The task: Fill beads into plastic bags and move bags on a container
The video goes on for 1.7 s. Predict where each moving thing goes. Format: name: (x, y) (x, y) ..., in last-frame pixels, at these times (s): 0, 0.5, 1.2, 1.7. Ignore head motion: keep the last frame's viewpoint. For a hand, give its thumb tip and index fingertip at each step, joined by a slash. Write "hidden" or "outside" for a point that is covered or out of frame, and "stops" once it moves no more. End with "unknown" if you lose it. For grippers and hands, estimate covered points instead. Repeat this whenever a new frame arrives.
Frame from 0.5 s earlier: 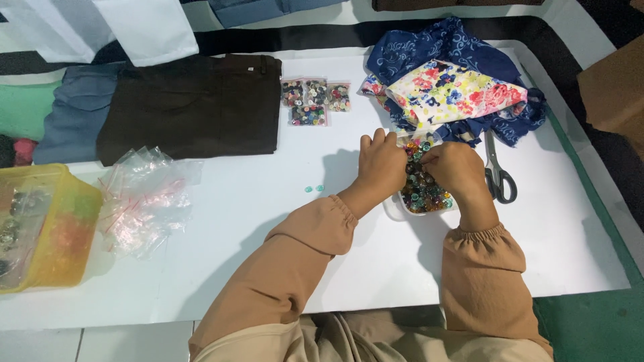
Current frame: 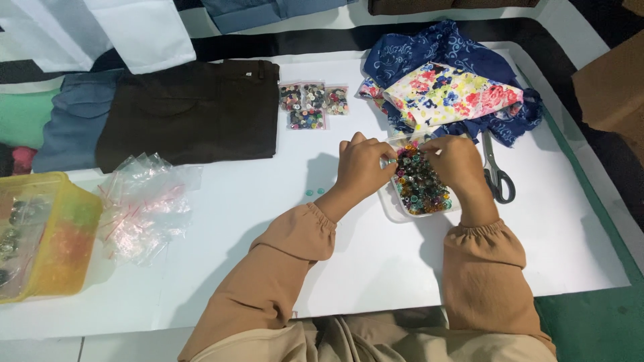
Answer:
small teal bead: (388, 162) (379, 163) (307, 194) (294, 191)
small teal bead: hidden hidden (321, 193) (307, 194)
left hand: (392, 165)/(392, 159) (376, 166)/(378, 160) (304, 198)/(304, 193) (293, 202)/(294, 187)
right hand: (430, 155)/(424, 150) (417, 159)/(416, 155) (330, 197)/(327, 190) (317, 195)/(314, 188)

